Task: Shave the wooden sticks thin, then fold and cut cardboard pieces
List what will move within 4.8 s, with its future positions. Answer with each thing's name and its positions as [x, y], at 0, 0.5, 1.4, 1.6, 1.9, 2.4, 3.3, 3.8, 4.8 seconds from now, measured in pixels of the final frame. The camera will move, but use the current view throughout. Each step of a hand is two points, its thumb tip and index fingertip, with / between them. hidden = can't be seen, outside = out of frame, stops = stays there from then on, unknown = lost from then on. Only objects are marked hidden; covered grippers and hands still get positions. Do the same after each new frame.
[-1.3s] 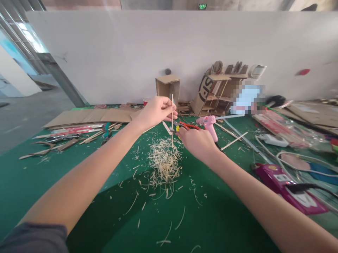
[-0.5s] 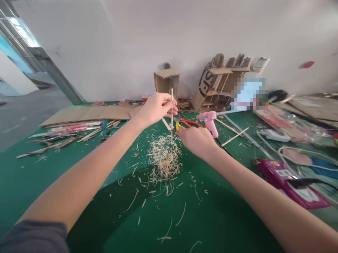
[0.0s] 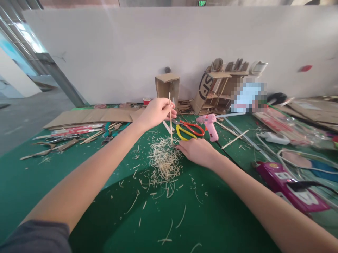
thin wooden stick: [171, 119] [172, 120] [171, 121] [172, 121] [171, 120] [188, 117] [168, 128] [171, 125] [180, 123]
small metal blade: [175, 147] [177, 139] [174, 137] [175, 137] [175, 147] [180, 142] [174, 152] [175, 141] [176, 144]
left hand: [173, 106]/[175, 110] [174, 108]/[175, 95] [175, 108]/[177, 96] [175, 108]/[177, 95] [174, 107]/[174, 94] [182, 130]/[180, 134] [163, 115]/[161, 119] [173, 111]/[171, 119] [184, 123]/[180, 125]
right hand: [179, 146]/[185, 149] [180, 140]/[184, 143] [178, 136]/[184, 139] [178, 137]/[183, 139] [177, 147]/[184, 150] [182, 140]/[184, 144] [176, 152]/[181, 153] [179, 144]/[177, 145] [178, 144]/[177, 147]

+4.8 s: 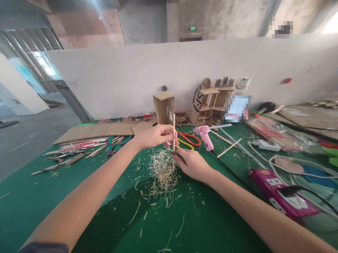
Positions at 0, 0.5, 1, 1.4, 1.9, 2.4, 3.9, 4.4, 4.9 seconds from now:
thin wooden stick: [174, 136] [170, 142] [162, 138] [166, 136] [172, 137] [173, 136] [170, 135] [171, 134] [172, 134]
small metal blade: [173, 155] [182, 143] [180, 146] [174, 152] [176, 145] [176, 146] [175, 153] [178, 150] [176, 154]
left hand: [178, 136]/[175, 138] [164, 143]/[163, 146] [150, 132]/[147, 134] [167, 127]/[166, 128] [174, 129]/[174, 129] [175, 130]/[176, 130] [171, 127]/[173, 127] [174, 133]/[177, 125] [174, 134]/[178, 129]
right hand: [175, 154]/[175, 157] [183, 145]/[182, 145] [179, 149]/[188, 155] [176, 153]/[178, 157] [179, 146]/[182, 148] [178, 147]/[182, 148] [181, 154]/[182, 157] [181, 151]/[180, 151] [179, 154]/[181, 155]

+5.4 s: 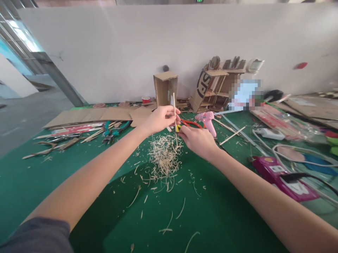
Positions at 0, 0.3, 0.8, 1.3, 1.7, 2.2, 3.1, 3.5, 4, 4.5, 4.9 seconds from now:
small metal blade: [177, 134] [178, 136] [177, 145] [178, 145] [178, 144] [179, 147] [181, 140] [180, 135] stops
left hand: [176, 120]/[180, 116] [175, 119]/[180, 117] [174, 119]/[178, 117] [175, 118]/[177, 117] [175, 118]/[176, 113] [177, 119]/[184, 109] [181, 117]/[182, 116] [181, 118]/[176, 94] [184, 119]/[186, 113] [184, 118]/[183, 120] [181, 114]/[179, 118]
right hand: [180, 136]/[183, 137] [180, 137]/[183, 138] [180, 141]/[183, 142] [182, 142]/[183, 141] [182, 144]/[182, 144] [183, 146]/[183, 145] [183, 142]/[185, 142] [184, 135]/[186, 136] [183, 138]/[183, 139] [185, 138]/[186, 142] [184, 137]/[188, 141]

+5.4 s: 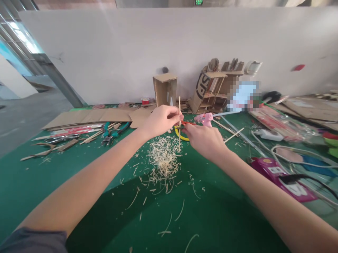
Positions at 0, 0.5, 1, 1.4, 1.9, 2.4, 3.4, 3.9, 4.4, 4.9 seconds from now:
small metal blade: [181, 127] [181, 136] [180, 130] [181, 145] [179, 137] [180, 124] [179, 136] [179, 133] [180, 125] [182, 125]
left hand: [182, 116]/[180, 123] [182, 115]/[179, 123] [179, 113]/[175, 120] [181, 113]/[177, 120] [183, 112]/[178, 120] [180, 112]/[174, 119] [182, 113]/[174, 119] [181, 113]/[173, 119] [183, 113]/[176, 120] [186, 113]/[178, 119]
right hand: [184, 135]/[188, 137] [183, 136]/[187, 139] [183, 133]/[187, 136] [183, 138]/[187, 141] [181, 138]/[185, 141] [182, 128]/[186, 132] [181, 134]/[186, 137] [182, 132]/[187, 136] [186, 126]/[188, 130] [187, 133]/[187, 135]

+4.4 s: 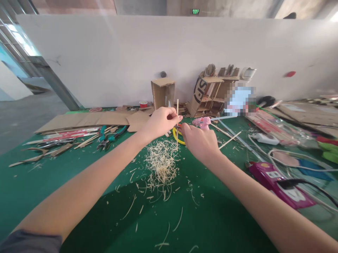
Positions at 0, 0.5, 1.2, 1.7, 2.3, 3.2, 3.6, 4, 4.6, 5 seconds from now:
small metal blade: [178, 129] [180, 129] [180, 128] [181, 129] [186, 129] [181, 130] [180, 131] [180, 134] [177, 150] [180, 129]
right hand: [184, 130]/[186, 134] [185, 137]/[185, 139] [187, 129]/[188, 134] [186, 130]/[187, 133] [187, 130]/[190, 135] [185, 132]/[188, 136] [184, 132]/[188, 136] [183, 136]/[187, 140] [180, 144]/[185, 149] [185, 132]/[188, 136]

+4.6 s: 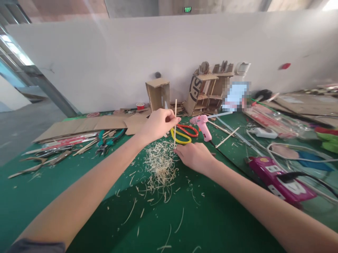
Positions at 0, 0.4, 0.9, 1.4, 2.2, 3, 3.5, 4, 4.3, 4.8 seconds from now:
small metal blade: [175, 150] [177, 129] [177, 132] [177, 134] [176, 135] [178, 132] [176, 136] [177, 132] [174, 149] [177, 134]
right hand: [178, 144]/[184, 148] [182, 131]/[186, 135] [180, 133]/[184, 137] [179, 136]/[183, 139] [178, 139]/[183, 141] [180, 134]/[185, 139] [177, 137]/[182, 142] [180, 133]/[184, 136] [175, 145]/[181, 147] [180, 134]/[184, 136]

